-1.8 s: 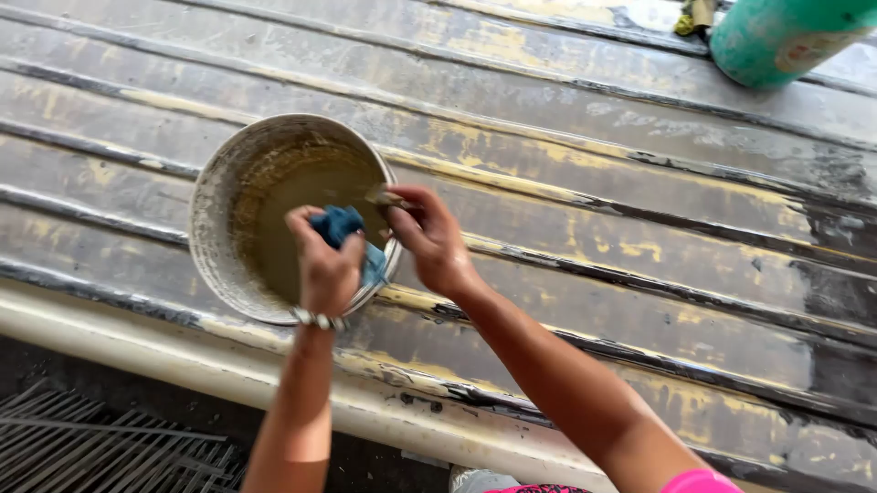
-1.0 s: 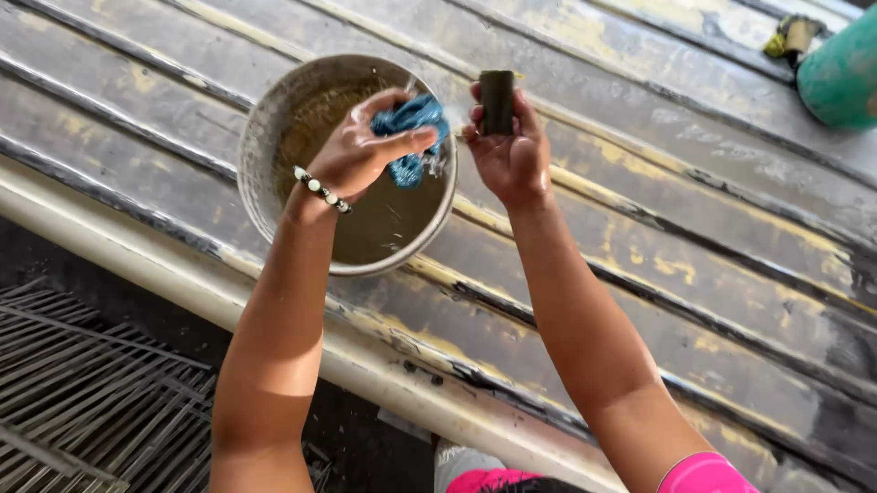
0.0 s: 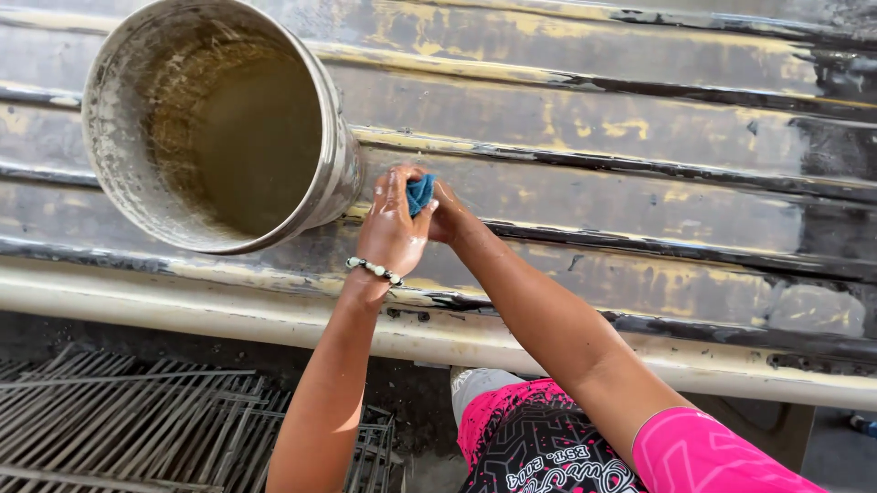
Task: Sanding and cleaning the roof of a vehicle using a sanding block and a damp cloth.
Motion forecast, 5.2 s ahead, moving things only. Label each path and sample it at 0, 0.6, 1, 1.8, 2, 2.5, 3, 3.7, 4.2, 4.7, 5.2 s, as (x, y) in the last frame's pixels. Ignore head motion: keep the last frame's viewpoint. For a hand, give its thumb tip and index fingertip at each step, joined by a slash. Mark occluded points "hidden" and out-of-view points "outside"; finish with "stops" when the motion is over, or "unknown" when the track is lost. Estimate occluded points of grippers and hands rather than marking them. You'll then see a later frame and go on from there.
blue cloth: (419, 194) (409, 209) (407, 210) (385, 209) (486, 224) (468, 228) (406, 171) (461, 151) (702, 211) (562, 183) (664, 211)
dark sanding block: hidden hidden (483, 202) (515, 175) (517, 169) (541, 170) (572, 181) (596, 193) (707, 212) (635, 225) (724, 228)
left hand: (434, 202)/(415, 177) (422, 209)/(410, 195) (414, 211)/(409, 192) (399, 220)/(386, 198) (498, 244)/(490, 220) (487, 251)/(477, 226) (417, 170)/(396, 145) (467, 158)/(460, 140) (679, 221)/(687, 205) (586, 204)/(574, 170) (663, 214)/(674, 194)
right hand: (413, 173)/(401, 180) (428, 187)/(411, 194) (481, 190)/(481, 199) (506, 179)/(518, 181) (505, 177)/(519, 179) (536, 163)/(545, 169) (565, 178)/(576, 185) (587, 194)/(597, 200) (723, 209)/(717, 216) (636, 222)/(635, 226) (738, 226)/(735, 229)

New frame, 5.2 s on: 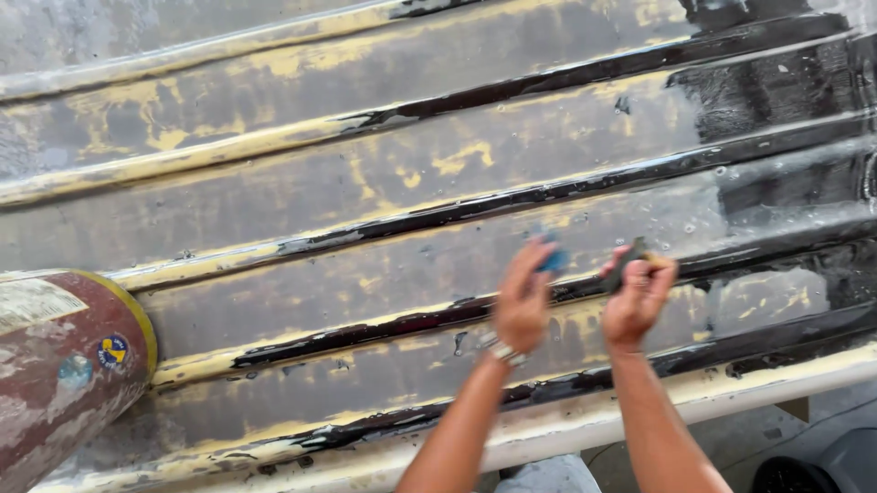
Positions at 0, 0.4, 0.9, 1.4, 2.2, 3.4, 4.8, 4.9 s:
blue cloth: (551, 256) (419, 226) (532, 283) (476, 350) stops
dark sanding block: (626, 264) (566, 258) (631, 262) (581, 250) (575, 249) (481, 257) (497, 245) (504, 248)
left hand: (545, 274)/(550, 245) (430, 236)/(416, 207) (542, 301)/(531, 261) (527, 272)/(515, 229) (489, 275)/(457, 227) (408, 298)/(377, 252) (486, 275)/(473, 233) (486, 270)/(477, 229)
right hand: (642, 262)/(641, 261) (567, 256)/(571, 257) (650, 257)/(649, 257) (563, 250)/(593, 246) (561, 246)/(586, 245) (477, 274)/(480, 254) (498, 259)/(501, 238) (498, 258)/(503, 238)

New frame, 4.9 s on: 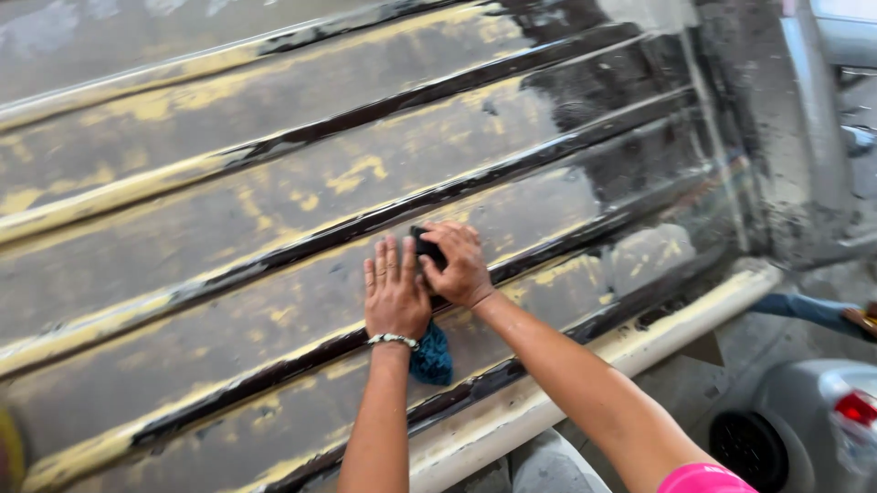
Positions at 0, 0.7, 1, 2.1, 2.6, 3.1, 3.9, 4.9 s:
dark sanding block: (428, 246) (425, 245) (451, 225) (344, 282) (343, 286) (360, 308) (280, 306) (303, 319)
left hand: (418, 273)/(398, 236) (418, 277)/(396, 241) (398, 285)/(369, 252) (291, 339)/(251, 324) (286, 342)/(246, 325) (266, 346)/(229, 333) (271, 341)/(230, 332) (275, 340)/(228, 333)
right hand: (425, 258)/(424, 238) (428, 266)/(424, 246) (452, 244)/(453, 231) (367, 278)/(331, 283) (366, 291)/(335, 293) (385, 307)/(354, 312) (297, 318)/(271, 315) (320, 321)/(292, 322)

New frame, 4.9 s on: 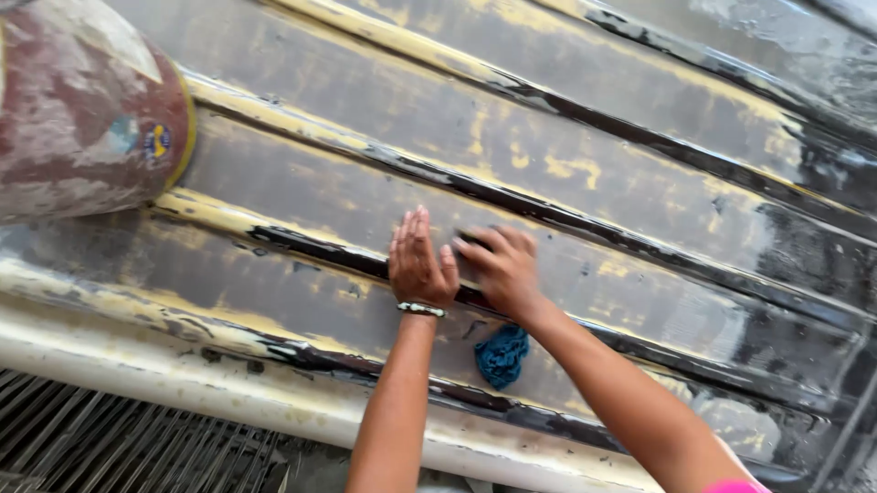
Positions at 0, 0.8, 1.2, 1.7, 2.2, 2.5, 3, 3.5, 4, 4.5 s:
dark sanding block: (469, 249) (483, 261) (506, 281) (508, 273) (490, 249) (536, 278) (526, 248) (522, 258) (562, 269) (542, 256)
left hand: (443, 247)/(419, 212) (443, 247)/(418, 210) (444, 251)/(422, 211) (447, 252)/(425, 214) (450, 261)/(436, 219) (467, 268)/(457, 226) (464, 266)/(458, 224) stops
right hand: (477, 262)/(460, 245) (491, 273)/(472, 258) (520, 292)/(498, 281) (523, 290)/(504, 275) (496, 268)/(481, 252) (540, 297)/(526, 282) (520, 264)/(516, 246) (522, 282)/(513, 265) (563, 275)/(559, 256) (542, 276)/(538, 260)

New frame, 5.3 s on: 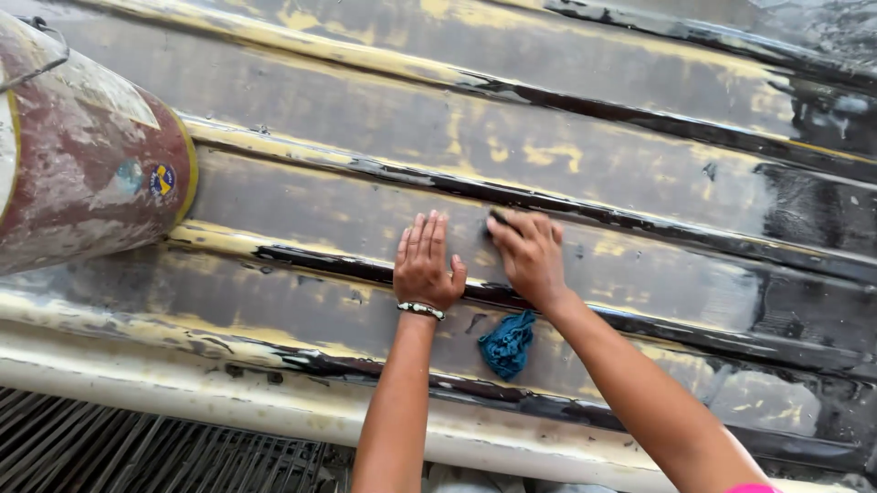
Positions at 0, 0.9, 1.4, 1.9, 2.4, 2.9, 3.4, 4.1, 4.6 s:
dark sanding block: (499, 223) (482, 262) (540, 273) (488, 261) (501, 268) (502, 252) (500, 232) (423, 217) (449, 216)
left hand: (454, 256)/(438, 212) (419, 233)/(400, 204) (381, 226)/(351, 204) (369, 228)/(337, 210) (378, 225)/(341, 208) (385, 225)/(350, 206) (390, 221)/(357, 200) (411, 229)/(388, 198) (404, 220)/(387, 194)
right hand: (496, 244)/(491, 224) (492, 275)/(473, 263) (556, 286)/(533, 277) (481, 275)/(463, 264) (518, 279)/(495, 271) (517, 253)/(490, 249) (511, 241)/(489, 234) (453, 229)/(432, 223) (472, 229)/(449, 223)

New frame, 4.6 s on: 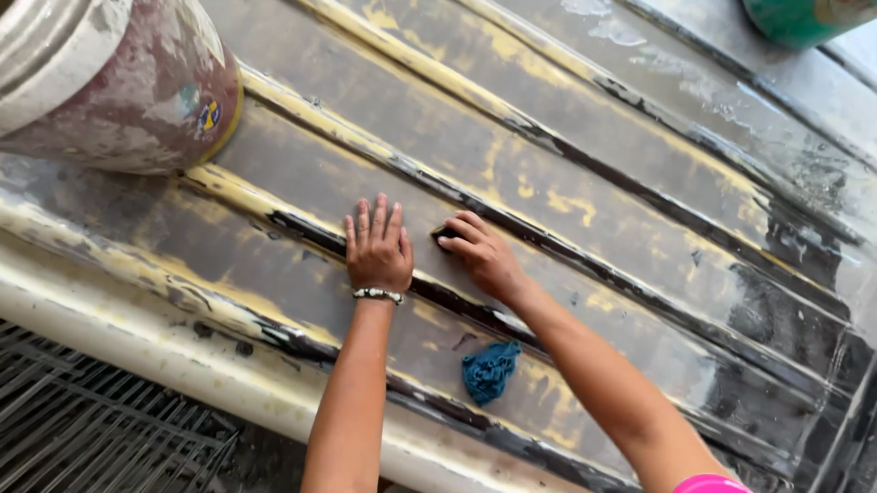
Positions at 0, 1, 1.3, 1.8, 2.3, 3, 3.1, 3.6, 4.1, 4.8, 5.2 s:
dark sanding block: (445, 237) (479, 277) (489, 287) (476, 246) (453, 229) (514, 241) (494, 216) (473, 213) (456, 200) (422, 177) (395, 166)
left hand: (404, 230)/(396, 203) (442, 244)/(429, 216) (448, 245)/(429, 214) (451, 253)/(441, 222) (445, 261)/(433, 218) (445, 232)/(403, 202) (445, 226)/(400, 196) (446, 228)/(402, 195) (451, 229)/(398, 193) stops
right hand: (462, 255)/(444, 243) (496, 293)/(473, 281) (499, 304)/(481, 292) (488, 265)/(477, 252) (465, 254)/(452, 237) (517, 256)/(510, 243) (501, 234)/(492, 223) (472, 222)/(467, 211) (448, 211)/(448, 204) (418, 189)/(415, 182) (399, 179)/(397, 173)

